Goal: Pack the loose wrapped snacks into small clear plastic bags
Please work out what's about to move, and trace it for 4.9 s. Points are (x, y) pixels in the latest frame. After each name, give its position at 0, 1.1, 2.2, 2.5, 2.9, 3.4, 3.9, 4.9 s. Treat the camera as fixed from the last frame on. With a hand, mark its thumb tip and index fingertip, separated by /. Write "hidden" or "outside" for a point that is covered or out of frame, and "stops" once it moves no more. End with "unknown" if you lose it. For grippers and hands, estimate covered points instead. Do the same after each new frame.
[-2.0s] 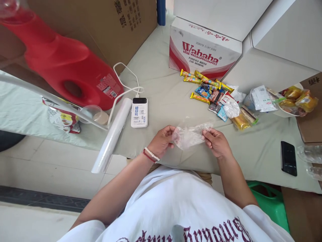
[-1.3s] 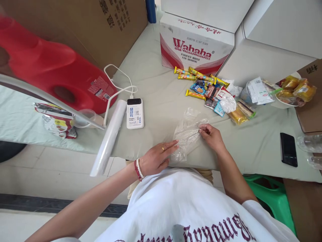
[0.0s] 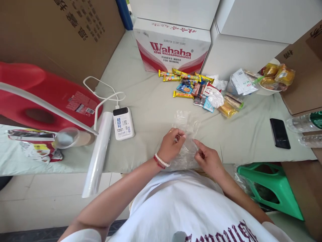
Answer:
clear plastic bag: (186, 138) (184, 141) (183, 139) (175, 137) (172, 138) (176, 140) (175, 140) (186, 140)
bunch of yellow snack bars: (184, 95) (184, 95) (184, 95) (184, 95) (184, 95) (184, 95) (184, 95) (192, 81)
left hand: (184, 136)/(184, 139) (191, 126)/(187, 127) (156, 126)/(153, 118) (168, 154)/(171, 136) (170, 164)/(172, 139) (166, 165)/(167, 136) (161, 154)/(172, 137) (165, 148)/(165, 134)
right hand: (197, 154)/(191, 140) (197, 123)/(197, 123) (211, 112)/(211, 115) (196, 136)/(200, 126) (178, 149)/(176, 126) (219, 145)/(216, 147) (178, 134)/(173, 122) (190, 81)/(191, 77)

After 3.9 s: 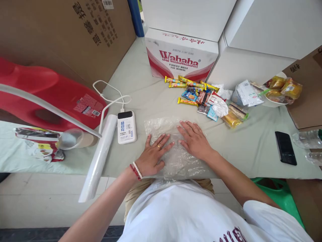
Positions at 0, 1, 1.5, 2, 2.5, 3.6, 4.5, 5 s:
clear plastic bag: (177, 148) (188, 148) (188, 148) (188, 148) (188, 148) (188, 148) (188, 148) (187, 151)
bunch of yellow snack bars: (188, 101) (197, 89) (192, 82) (183, 142) (184, 141) (187, 142) (187, 145) (192, 148)
left hand: (162, 161)/(174, 144) (166, 155)/(167, 140) (166, 155)/(167, 141) (166, 155)/(165, 140) (163, 158)/(170, 148) (165, 149)/(169, 139) (164, 150)/(165, 138) (162, 178)/(170, 163)
right hand: (180, 142)/(177, 129) (195, 90)/(197, 85) (193, 91)/(196, 85) (186, 149)/(185, 137) (184, 145)/(184, 138) (193, 147)/(192, 144) (187, 153)/(186, 137) (206, 175)/(200, 172)

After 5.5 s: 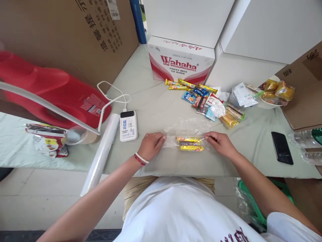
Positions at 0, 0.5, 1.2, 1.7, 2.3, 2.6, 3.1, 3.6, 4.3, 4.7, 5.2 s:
clear plastic bag: (187, 138) (189, 135) (186, 140) (195, 138) (186, 135) (182, 137) (212, 136) (222, 131) (238, 124) stops
bunch of yellow snack bars: (190, 143) (190, 143) (186, 140) (193, 138) (186, 136) (182, 137) (213, 136) (223, 131) (238, 124) stops
clear plastic bag: (218, 108) (218, 108) (218, 108) (218, 108) (218, 108) (218, 108) (218, 108) (218, 108) (217, 107) (206, 122) (187, 137)
left hand: (165, 137)/(162, 143) (166, 132)/(164, 125) (163, 134)/(163, 135) (190, 141)/(192, 139) (189, 144)/(194, 136) (179, 147)/(181, 130) (161, 152)/(162, 143) (155, 158)/(159, 154) (150, 159)/(154, 157) (167, 152)/(170, 152) (179, 139)/(175, 142)
right hand: (206, 137)/(203, 138) (189, 123)/(188, 112) (190, 148)/(183, 147) (197, 144)/(192, 145) (193, 132)/(193, 135) (182, 143)/(184, 137) (215, 136)/(213, 132) unknown

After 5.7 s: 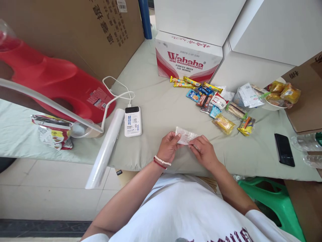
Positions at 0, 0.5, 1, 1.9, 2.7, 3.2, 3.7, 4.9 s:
clear plastic bag: (186, 136) (187, 140) (186, 144) (168, 138) (179, 142) (177, 143) (178, 139) (173, 141)
left hand: (181, 133)/(177, 139) (186, 141)/(183, 142) (174, 135)/(171, 138) (164, 134)/(161, 137) (169, 131)/(169, 129) (170, 134)/(169, 133) (167, 135)/(168, 133) (166, 137)/(166, 133)
right hand: (189, 147)/(187, 145) (190, 141)/(188, 143) (200, 138)/(199, 141) (186, 135)/(185, 138) (192, 148)/(192, 150) (184, 131)/(187, 128) (185, 132)/(185, 134) (175, 134)/(177, 133)

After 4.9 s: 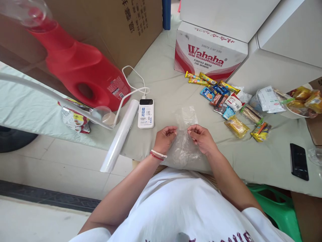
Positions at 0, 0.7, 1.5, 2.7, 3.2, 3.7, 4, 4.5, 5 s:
clear plastic bag: (185, 138) (190, 137) (187, 137) (191, 143) stops
orange-brown snack packet: (216, 100) (216, 100) (216, 100) (216, 100) (208, 106) (193, 138) stops
white and red snack packet: (233, 103) (233, 103) (233, 103) (233, 103) (233, 103) (231, 101) (234, 99) (246, 111) (246, 118)
left hand: (177, 133)/(177, 129) (168, 132)/(166, 125) (177, 137)/(181, 131) (180, 150)/(183, 134) (181, 142)/(182, 127) (174, 142)/(176, 128) (175, 145)/(175, 130) (174, 145)/(175, 129) (176, 149)/(175, 130)
right hand: (188, 131)/(189, 130) (214, 137)/(215, 126) (197, 158)/(192, 147) (222, 106)/(228, 104) (209, 114)/(209, 103) (224, 110)/(228, 103) (233, 106)/(236, 100) (245, 115)/(249, 107) (212, 101)/(214, 93)

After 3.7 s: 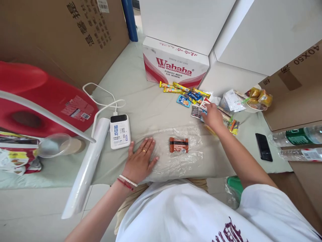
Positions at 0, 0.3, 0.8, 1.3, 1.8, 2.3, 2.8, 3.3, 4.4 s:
clear plastic bag: (177, 152) (177, 152) (177, 152) (177, 152) (177, 152) (177, 152) (177, 152) (175, 153) (173, 143)
white and red snack packet: (205, 106) (207, 103) (219, 112) (219, 119) stops
dark blue snack packets: (194, 96) (194, 96) (194, 96) (194, 96) (191, 96) (178, 145) (177, 145) (175, 148) (175, 148)
left hand: (156, 156)/(157, 140) (158, 159)/(157, 142) (158, 159)/(156, 142) (160, 162)/(156, 143) (161, 165)/(155, 142) (162, 165)/(155, 142) (162, 166)/(155, 142) (152, 177)/(164, 164) (141, 152)/(138, 144)
right hand: (200, 115)/(202, 108) (208, 109)/(209, 104) (219, 116)/(221, 108) (189, 107)/(190, 99) (189, 99)/(194, 96) (183, 149)/(178, 138) (178, 152)/(172, 140) (192, 171)/(186, 159) (175, 127)/(177, 116)

